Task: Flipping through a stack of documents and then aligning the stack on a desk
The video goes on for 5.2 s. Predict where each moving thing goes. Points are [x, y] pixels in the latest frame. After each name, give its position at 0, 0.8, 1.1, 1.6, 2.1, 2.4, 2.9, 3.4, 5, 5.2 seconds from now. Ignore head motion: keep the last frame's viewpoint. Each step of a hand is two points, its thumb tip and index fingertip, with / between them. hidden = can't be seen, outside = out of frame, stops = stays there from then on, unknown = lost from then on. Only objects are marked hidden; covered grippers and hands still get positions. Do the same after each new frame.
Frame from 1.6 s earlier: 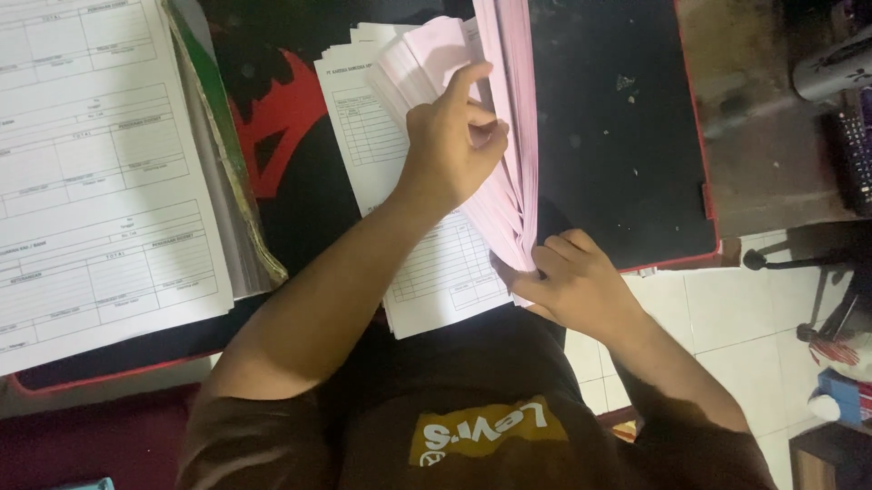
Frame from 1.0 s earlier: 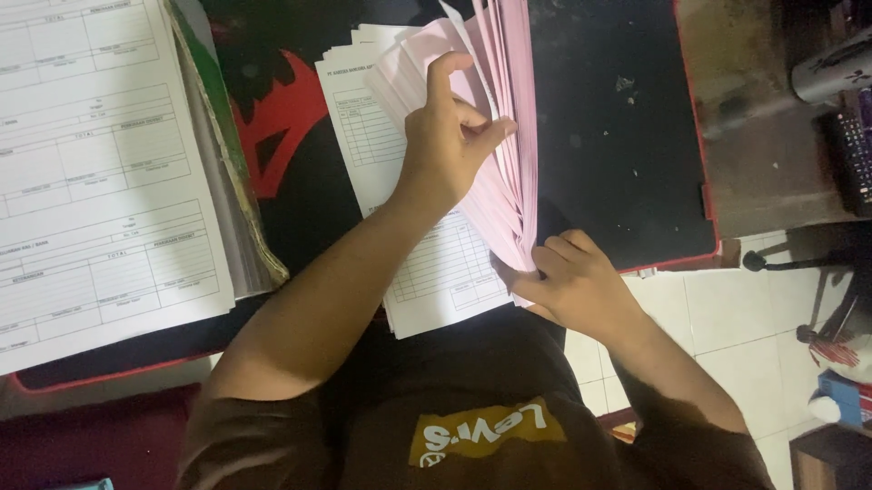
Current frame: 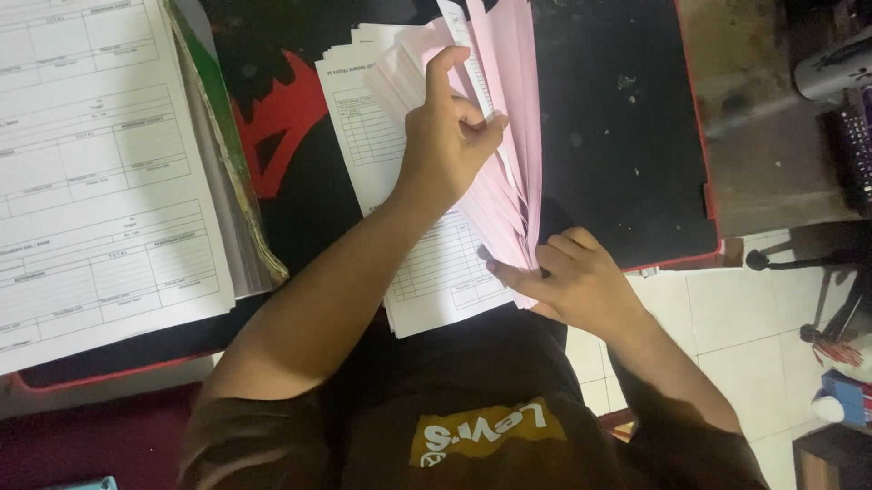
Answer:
stack of white and pink forms: [466, 170] [466, 176] [447, 180] [450, 182] [507, 119] [518, 36] [505, 35] [522, 34] [510, 136] [547, 148]
stack of plain white sheets: hidden hidden hidden hidden [473, 210] [473, 210] [473, 210] [473, 210] [459, 206] [455, 227]
left hand: [509, 123]/[472, 58] [524, 127]/[498, 70] [490, 95]/[471, 68] [436, 77]/[434, 70] [390, 45]/outside [418, 53]/outside [396, 62]/[365, 9] [423, 72]/[424, 60] [376, 98]/[382, 84] [384, 99]/[391, 87]
right hand: [520, 279]/[493, 260] [546, 215]/[547, 154] [541, 174]/[535, 162] [501, 164]/[520, 135] [606, 74]/[641, 2] [634, 38]/outside [606, 58]/[651, 5] [600, 57]/outside [492, 210]/[540, 180] [505, 196]/[545, 134]

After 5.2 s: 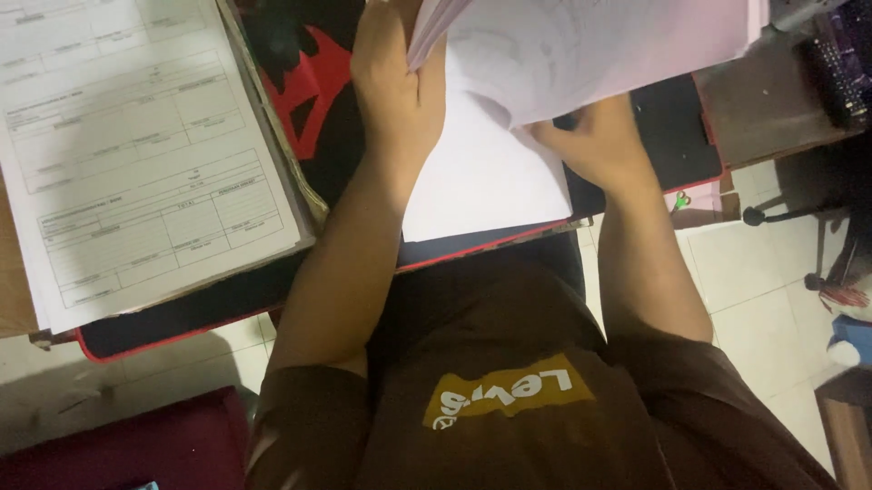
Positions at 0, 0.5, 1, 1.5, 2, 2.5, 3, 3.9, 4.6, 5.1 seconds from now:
stack of white and pink forms: [572, 41] [539, 18] [541, 3] [543, 4] [571, 27] [619, 198] [611, 177] [533, 53] [555, 7] [556, 40]
stack of plain white sheets: [484, 157] [533, 166] stops
left hand: [425, 15]/[429, 4] [467, 20]/[434, 72] [447, 25]/[433, 2] [450, 18]/outside [495, 83]/[465, 23] [549, 184]/[582, 166] [536, 150]/[539, 151] [480, 43]/[464, 16] [492, 20]/outside [467, 5]/outside
right hand: [526, 122]/[556, 60] [601, 35]/outside [623, 43]/outside [618, 31]/outside [586, 88]/[618, 29] [663, 134]/[660, 132] [713, 79]/[712, 4] [633, 12]/outside [622, 27]/outside [647, 9]/outside

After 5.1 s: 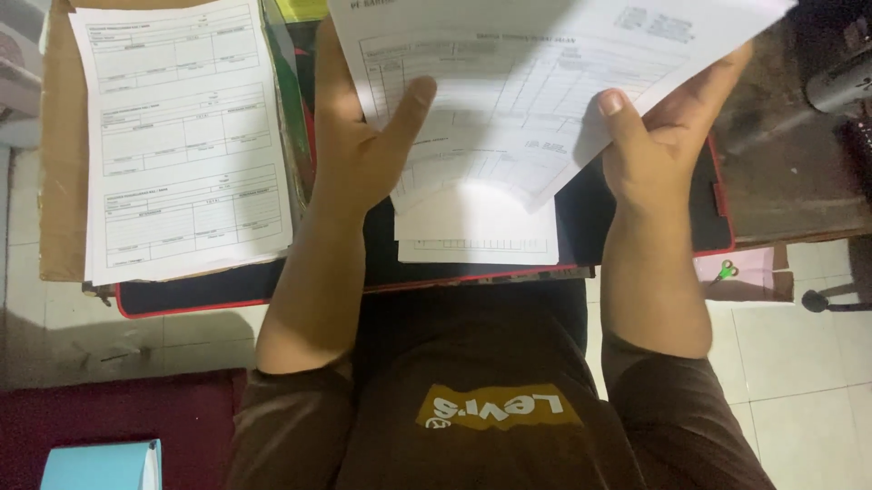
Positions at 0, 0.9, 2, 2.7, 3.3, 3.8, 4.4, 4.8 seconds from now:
stack of white and pink forms: [515, 109] [517, 107] [511, 92] [502, 89] [520, 77] [511, 82] [558, 147] [547, 146]
left hand: [425, 78]/[366, 2] [420, 99]/[397, 56] [419, 139]/[400, 108] [416, 126]/[406, 89] [431, 117]/[417, 79] [427, 125]/[425, 93] [454, 142]/[436, 76] [457, 143]/[435, 72]
right hand: [612, 89]/[731, 15] [608, 111]/[660, 55] [565, 125]/[614, 70] [553, 129]/[595, 76] [572, 118]/[630, 65] [571, 121]/[603, 67] [696, 110]/[656, 86] [637, 136]/[619, 108]

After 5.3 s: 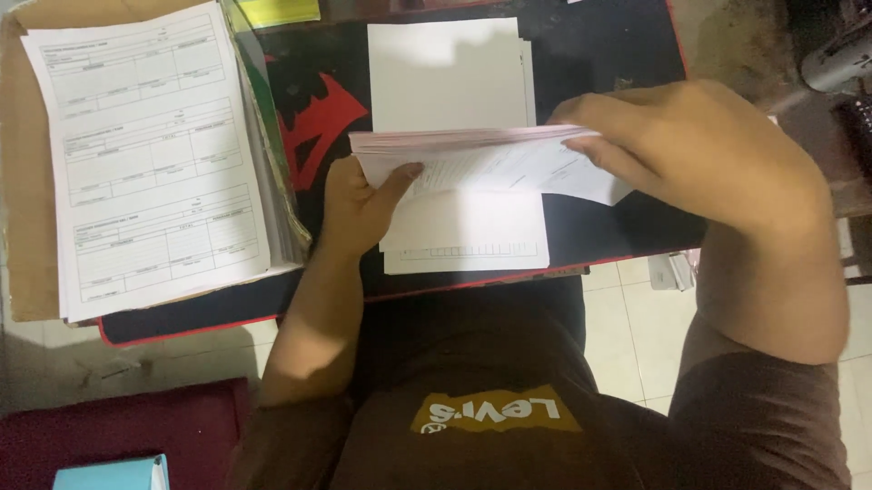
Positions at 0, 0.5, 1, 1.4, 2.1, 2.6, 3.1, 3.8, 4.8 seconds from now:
stack of white and pink forms: [504, 157] [524, 162] [509, 107] [495, 108] [488, 106] [493, 94] [488, 100] [485, 99] [484, 89]
left hand: [416, 166]/[419, 159] [409, 166]/[409, 152] [399, 163]/[386, 141] [397, 164]/[383, 134] [399, 167]/[385, 143] [397, 144]/[398, 169] [399, 158]/[392, 149] [388, 154]/[390, 150] [396, 169]/[380, 198]
right hand: [583, 147]/[573, 128] [628, 171]/[634, 130] [568, 169]/[603, 134] [571, 166]/[587, 129] [555, 160]/[579, 125] [559, 154]/[577, 118] [551, 166]/[574, 136] [553, 159]/[577, 128] [539, 159]/[556, 129]

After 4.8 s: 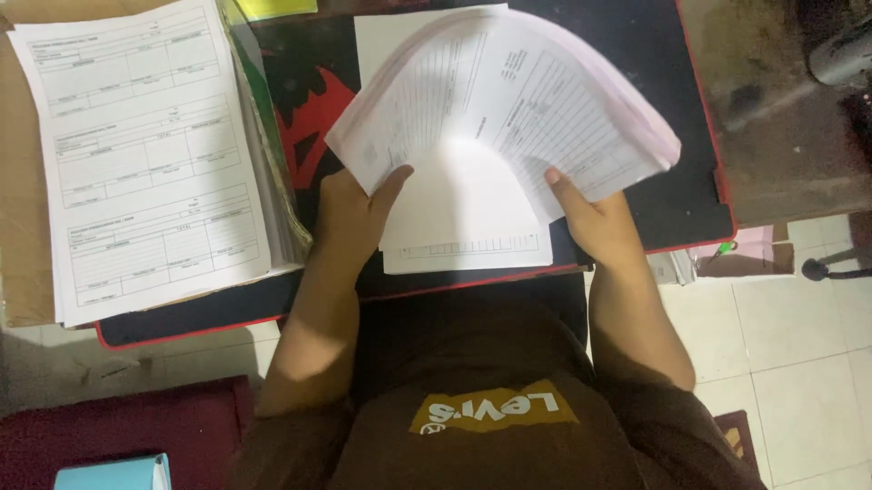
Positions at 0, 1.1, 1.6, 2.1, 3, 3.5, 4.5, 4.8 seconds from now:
stack of white and pink forms: [490, 84] hidden [614, 90] [529, 55] [465, 78] [468, 128] [530, 158] [549, 146]
left hand: [399, 167]/[383, 196] [481, 168]/[312, 43] [479, 122]/[467, 63] [429, 96]/[428, 95] [412, 113]/[403, 96] [349, 153]/[400, 131] [415, 174]/[424, 148] [417, 173]/[426, 134]

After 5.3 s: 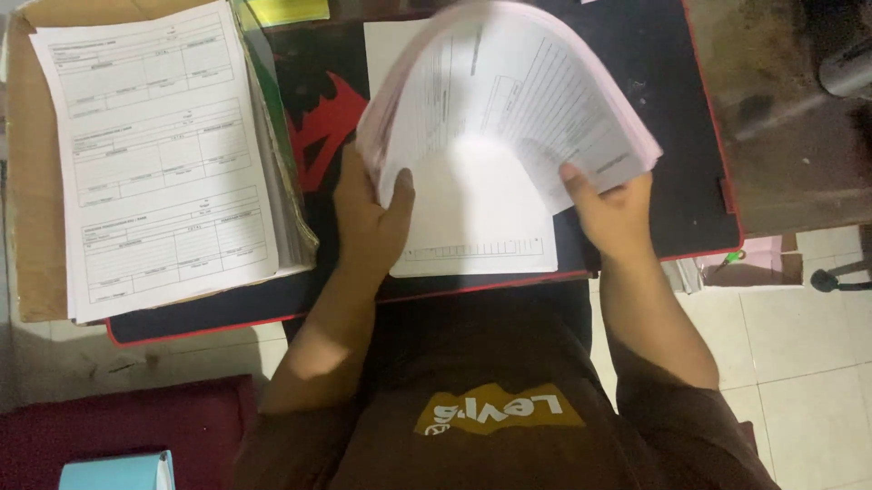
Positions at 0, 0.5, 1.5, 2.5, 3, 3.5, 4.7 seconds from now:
left hand: [397, 171]/[385, 140] [409, 160]/[390, 129] [416, 161]/[396, 129] [408, 160]/[398, 138] [402, 161]/[404, 156] [407, 153]/[414, 138] [405, 160]/[405, 153]
right hand: [567, 165]/[589, 128] [561, 155]/[591, 107] [548, 175]/[560, 132] [557, 153]/[569, 120] [555, 163]/[574, 125] [554, 160]/[572, 118] [548, 160]/[567, 120]

